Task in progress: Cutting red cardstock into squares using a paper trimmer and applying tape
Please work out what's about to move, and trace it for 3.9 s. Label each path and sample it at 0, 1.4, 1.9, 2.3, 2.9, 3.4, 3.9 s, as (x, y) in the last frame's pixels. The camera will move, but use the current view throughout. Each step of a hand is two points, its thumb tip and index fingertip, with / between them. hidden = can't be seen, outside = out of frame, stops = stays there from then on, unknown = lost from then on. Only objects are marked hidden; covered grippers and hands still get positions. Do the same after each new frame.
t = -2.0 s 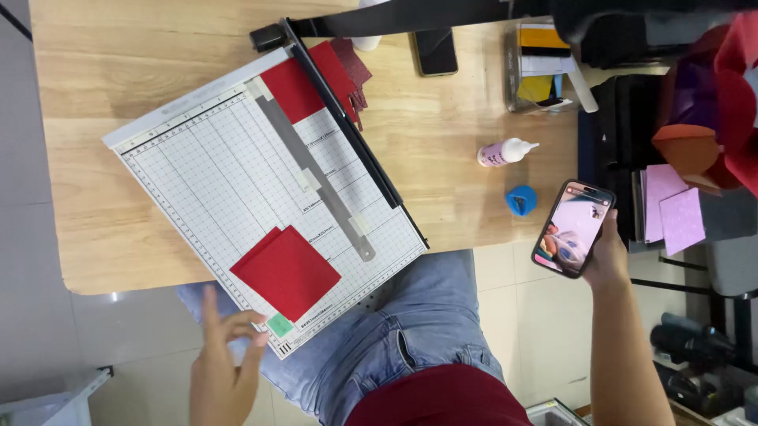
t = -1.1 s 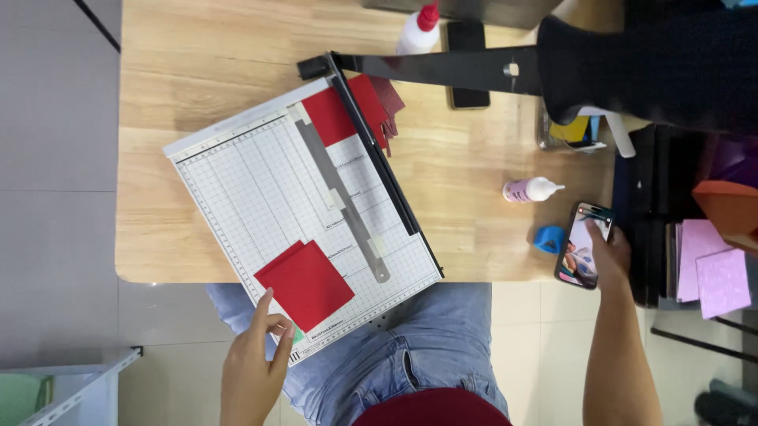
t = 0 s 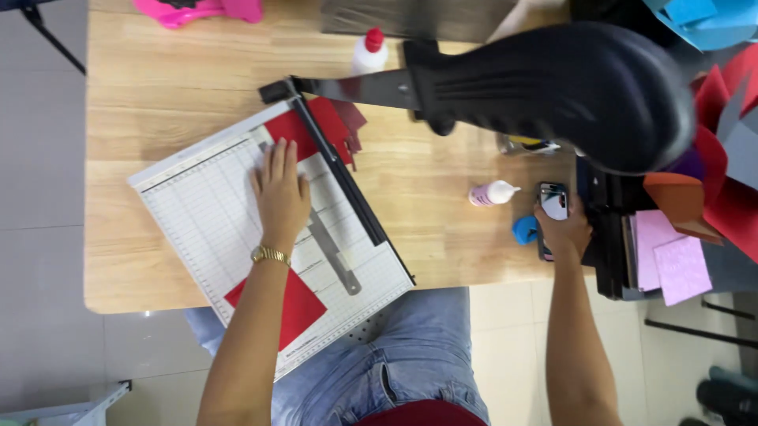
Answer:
smartphone in dark case: (553, 219) (522, 231) (523, 231) (545, 222) stops
left hand: (316, 207)/(307, 180) (296, 162)/(287, 138) (289, 160)/(277, 136) (286, 163)/(273, 136) stops
right hand: (586, 222)/(622, 212) (542, 252)/(544, 239) (499, 258)/(535, 246) (524, 247)/(547, 240) (531, 241)/(557, 229) (560, 240)/(562, 234) (557, 253)/(562, 250)

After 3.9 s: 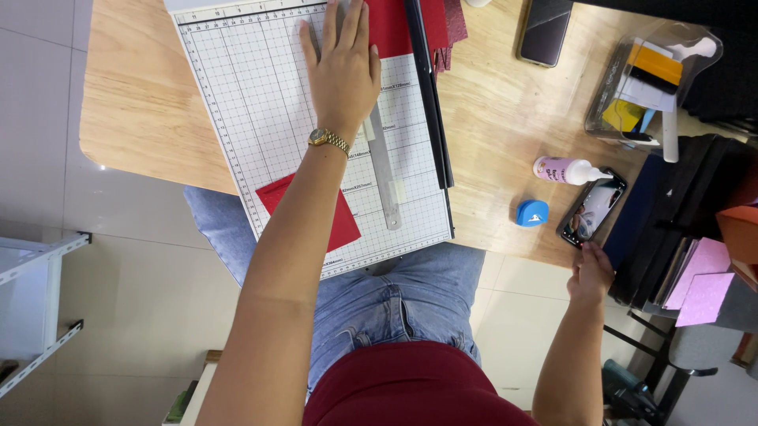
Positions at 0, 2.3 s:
smartphone in dark case: (592, 208) (508, 363)
right hand: (585, 242)/(590, 240) (506, 395)/(508, 360)

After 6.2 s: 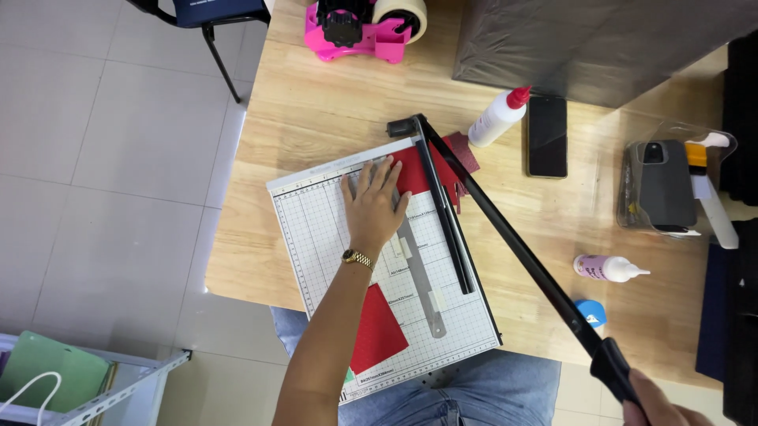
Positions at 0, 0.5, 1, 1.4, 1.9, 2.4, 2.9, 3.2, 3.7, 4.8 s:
black paper trimmer blade arm: (557, 296) (570, 287) (596, 269) (649, 233) (664, 231) stops
red cardstock square: (417, 168) (415, 167) (414, 170) (419, 180) (471, 266) (479, 304) (539, 367) (568, 424) (540, 397) (482, 415)
left hand: (409, 190)/(398, 162) (410, 191)/(399, 164) (409, 191)/(397, 163) (409, 200)/(404, 170) (441, 273)/(454, 246) (465, 300)/(460, 268) (541, 410)/(529, 409) outside outside (473, 414)/(473, 380)

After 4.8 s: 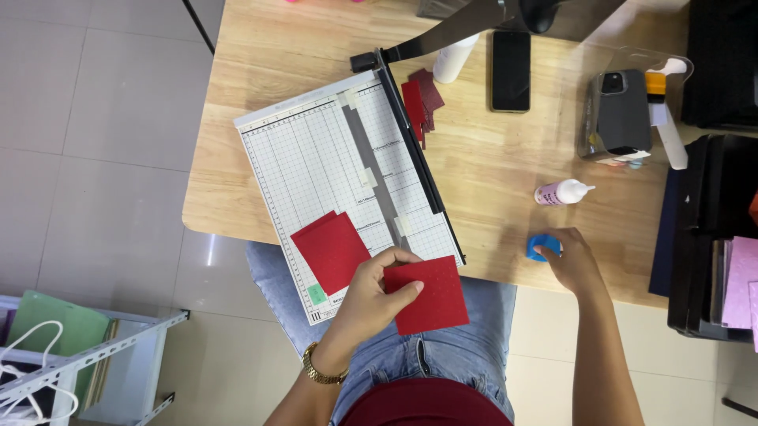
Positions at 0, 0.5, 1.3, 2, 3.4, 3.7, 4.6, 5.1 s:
red cardstock square: (426, 295) (458, 304) (453, 304) (454, 301) (445, 272) (445, 273) (418, 264) (387, 245)
blue corner punch: (542, 247) (516, 269) (501, 286) (500, 285) (491, 287) (490, 288) (499, 294) (549, 253)
left hand: (419, 295)/(421, 269) (451, 290)/(442, 237) (443, 293)/(438, 223) (442, 290)/(441, 222) (430, 277)/(403, 241) (432, 275)/(403, 241) (402, 265)/(369, 229) (378, 254)/(323, 217)
right hand: (538, 248)/(544, 231) (528, 267)/(520, 252) (515, 286)/(504, 263) (510, 288)/(505, 265) (501, 289)/(490, 269) (500, 289)/(488, 270) (519, 291)/(501, 272) (559, 250)/(569, 246)

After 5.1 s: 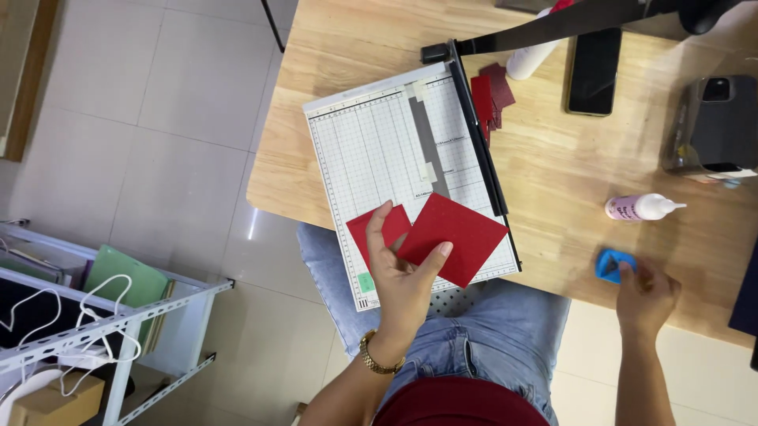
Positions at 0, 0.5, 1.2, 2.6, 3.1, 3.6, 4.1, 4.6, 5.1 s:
red cardstock square: (454, 239) (499, 261) (681, 260) stops
red cardstock square: (370, 234) (370, 234) (375, 240) (394, 243) (445, 235) (502, 250) (477, 126) (445, 93) (441, 87)
left hand: (448, 247)/(395, 205) (488, 271)/(452, 228) (368, 240)/(335, 216) (387, 215)/(388, 210) (362, 201)/(385, 195) (391, 210)/(395, 196) (428, 165)/(432, 145) (435, 124)/(432, 100) (439, 125)/(431, 90)
right hand: (627, 265)/(639, 261) (543, 265)/(543, 265) (686, 307)/(719, 312) (499, 252)/(487, 244) (486, 263)/(480, 260) (531, 270)/(528, 269) (509, 145)/(506, 146) (486, 115)/(485, 119) (480, 116)/(482, 109)

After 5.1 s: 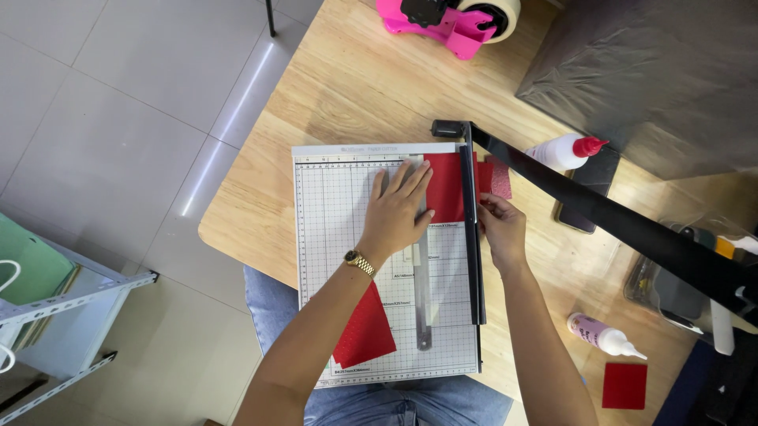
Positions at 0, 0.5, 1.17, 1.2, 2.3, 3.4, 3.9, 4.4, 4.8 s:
red cardstock square: (449, 187) (449, 188) (454, 191) (453, 191) (416, 220) (450, 201) (445, 197) stops
left hand: (433, 211)/(432, 172) (435, 213)/(433, 170) (432, 202)/(426, 164) (431, 200)/(426, 164) (409, 232)/(409, 211) (448, 218)/(451, 180) (448, 214)/(442, 175) (437, 209)/(437, 175) (439, 209)/(438, 175)
right hand: (473, 204)/(476, 197) (472, 204)/(476, 196) (483, 205)/(483, 202) (483, 205)/(483, 202) (563, 287)/(555, 277) (517, 292)/(510, 283) (523, 284)/(514, 276) (465, 215)/(469, 204) (466, 214)/(468, 205)

